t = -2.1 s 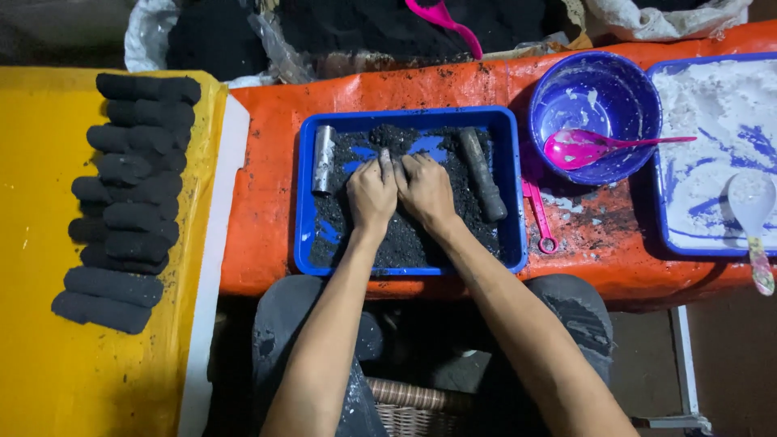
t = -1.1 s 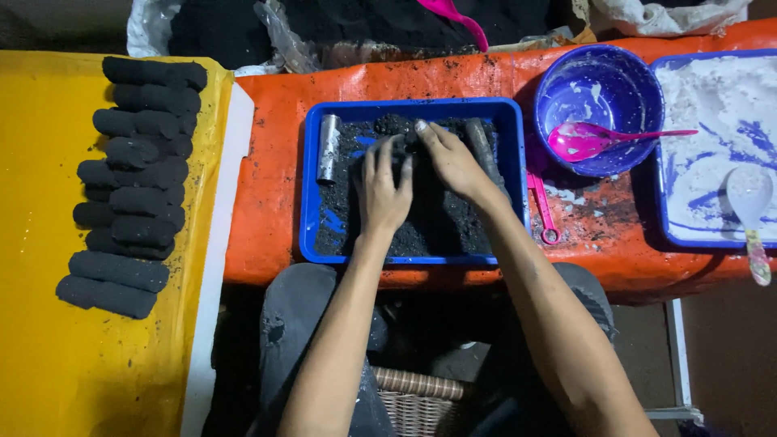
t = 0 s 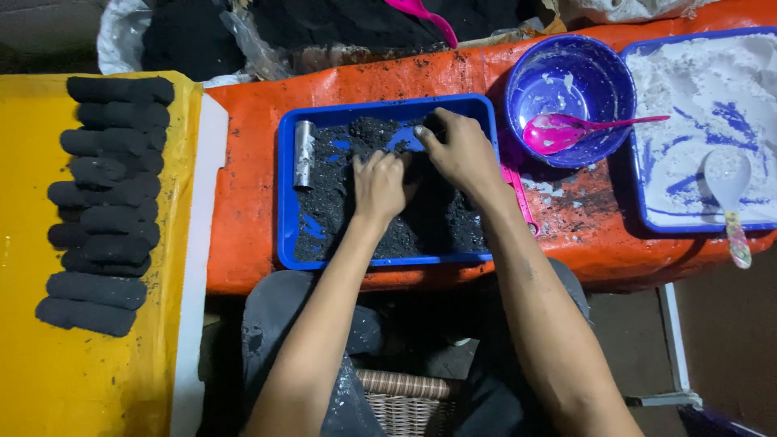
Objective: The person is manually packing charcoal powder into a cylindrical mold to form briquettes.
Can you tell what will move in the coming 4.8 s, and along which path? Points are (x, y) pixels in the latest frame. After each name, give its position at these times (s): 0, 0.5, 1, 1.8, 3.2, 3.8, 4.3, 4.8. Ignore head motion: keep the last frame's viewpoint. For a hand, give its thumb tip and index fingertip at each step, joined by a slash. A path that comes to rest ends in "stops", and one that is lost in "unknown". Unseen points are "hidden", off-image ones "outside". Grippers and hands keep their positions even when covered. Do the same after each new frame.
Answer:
left hand: (408, 177)/(403, 173) (374, 144)/(347, 130) (409, 162)/(406, 151) (410, 154)/(410, 164) (408, 160)/(394, 145) (403, 172)/(384, 140) (409, 178)/(381, 125) (417, 163)/(421, 165)
right hand: (420, 130)/(427, 118) (423, 129)/(435, 109) (419, 131)/(425, 114) (426, 129)/(430, 112) (415, 135)/(416, 119) (413, 139)/(416, 126) (415, 168)/(427, 137) (436, 155)/(443, 142)

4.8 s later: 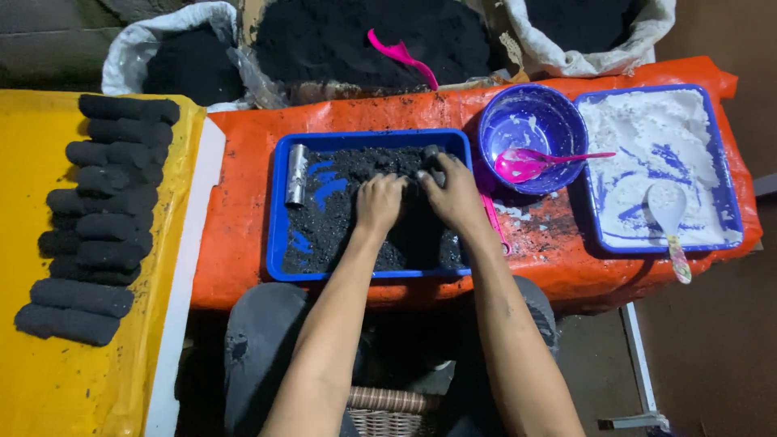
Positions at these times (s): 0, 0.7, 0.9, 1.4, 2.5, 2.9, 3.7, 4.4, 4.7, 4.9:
damp black charcoal mixture: (382, 211) (375, 211) (370, 212) (366, 208) (374, 201) stops
left hand: (401, 185)/(404, 187) (360, 213)/(371, 166) (357, 199)/(355, 168) (353, 188)/(351, 161) (366, 164)/(366, 169) (369, 170)/(348, 187) (369, 163)/(379, 158) (374, 171)/(368, 164) (364, 169)/(359, 158) (363, 166)/(358, 157)
right hand: (418, 174)/(424, 164) (387, 226)/(395, 171) (370, 233)/(370, 175) (367, 202)/(363, 190) (386, 166)/(400, 159) (377, 176)/(392, 164) (396, 157)/(418, 147) (378, 163)/(382, 168) (375, 172)/(387, 159) (379, 161)/(380, 167)

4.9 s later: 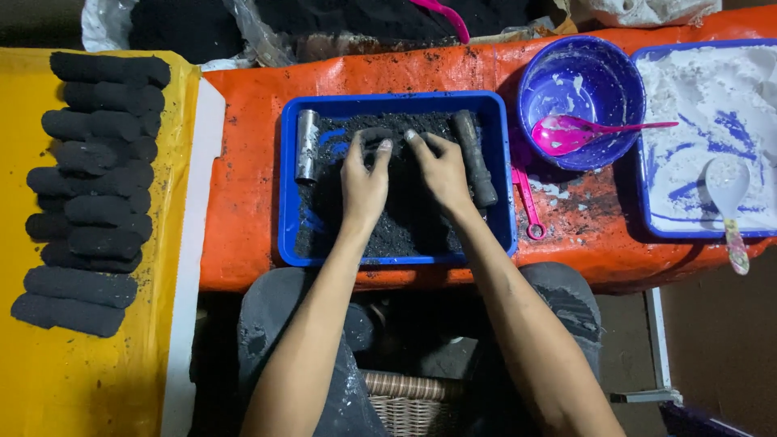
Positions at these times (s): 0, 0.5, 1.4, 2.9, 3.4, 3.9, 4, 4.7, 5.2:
left hand: (388, 143)/(381, 131) (390, 142)/(379, 129) (377, 138)/(383, 158) (380, 162)/(381, 176) (381, 167)/(386, 157) (384, 167)/(379, 174) (387, 166)/(379, 178) (393, 154)/(385, 182) (375, 154)/(367, 138)
right hand: (406, 135)/(405, 141) (413, 127)/(429, 128) (404, 157)/(421, 129) (407, 174)/(413, 186) (432, 175)/(427, 157) (421, 159)/(431, 180) (420, 155)/(426, 177) (421, 147)/(434, 176) (375, 192)/(399, 123)

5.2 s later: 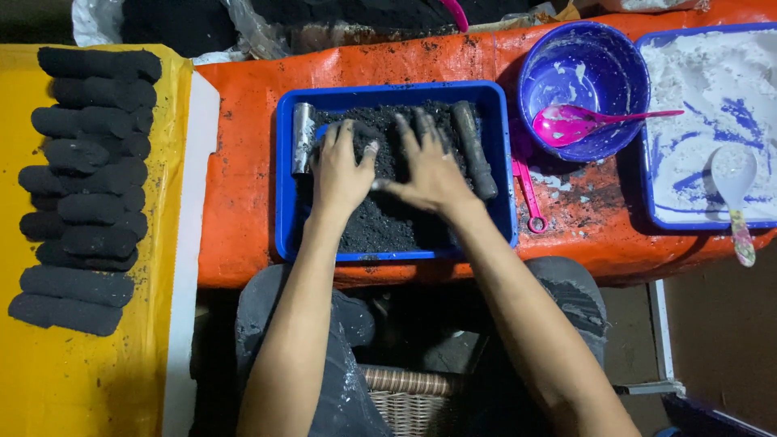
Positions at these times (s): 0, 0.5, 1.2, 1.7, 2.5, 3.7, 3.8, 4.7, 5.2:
left hand: (371, 146)/(363, 130) (368, 148)/(358, 132) (362, 114)/(337, 132) (383, 128)/(373, 155) (390, 137)/(394, 156) (380, 136)/(371, 120) (375, 131)/(366, 115) (368, 121)/(360, 113) (368, 123)/(364, 113)
right hand: (372, 185)/(396, 114) (376, 184)/(386, 176) (402, 121)/(401, 129) (407, 145)/(413, 131) (403, 143)/(422, 119) (380, 185)/(380, 163) (388, 170)/(389, 164) (378, 161)/(379, 142) (397, 142)/(395, 150)

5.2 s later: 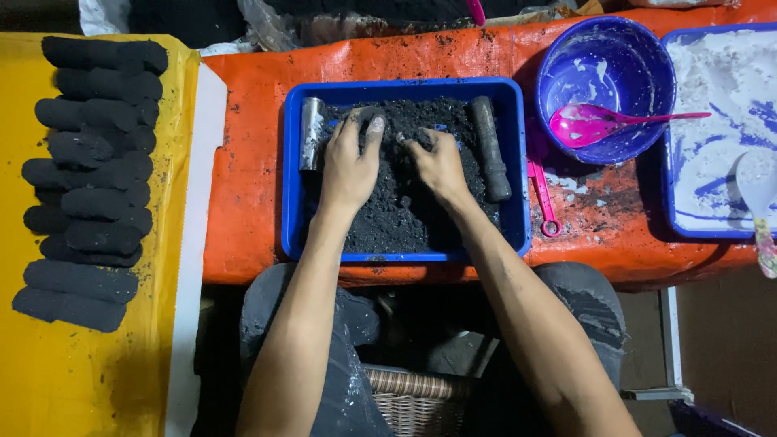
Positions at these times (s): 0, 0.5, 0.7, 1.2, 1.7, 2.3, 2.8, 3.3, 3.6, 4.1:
left hand: (379, 122)/(374, 111) (380, 124)/(378, 114) (381, 123)/(377, 114) (388, 136)/(359, 111) (402, 173)/(405, 138) (422, 136)/(415, 144) (389, 119)/(376, 114) (376, 132)/(369, 124) (368, 121)/(366, 103) (382, 95)/(366, 109)
right hand: (407, 140)/(405, 149) (402, 151)/(402, 130) (409, 137)/(412, 153) (422, 136)/(435, 112) (440, 144)/(444, 117) (436, 147)/(445, 110) (384, 213)/(378, 162) (380, 183)/(391, 185) (389, 116)/(401, 115) (417, 106)/(415, 108)

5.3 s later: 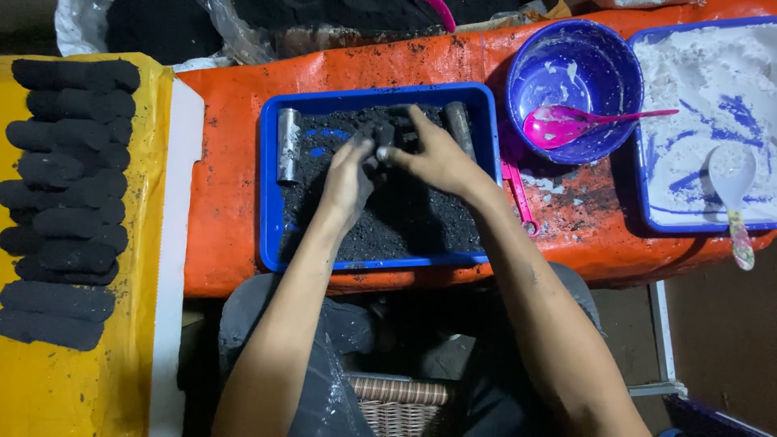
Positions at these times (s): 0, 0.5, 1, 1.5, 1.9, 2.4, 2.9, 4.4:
left hand: (369, 141)/(372, 128) (377, 132)/(352, 125) (371, 133)/(349, 124) (359, 142)/(344, 120) (349, 146)/(350, 131) (352, 144)/(320, 128) (351, 134)/(339, 112) (428, 231)/(424, 162)
right hand: (383, 154)/(407, 110) (388, 133)/(405, 111) (383, 138)/(386, 130) (385, 162)/(392, 138) (393, 160)/(397, 158) (387, 135)/(412, 109) (361, 136)/(365, 105) (451, 174)/(449, 160)

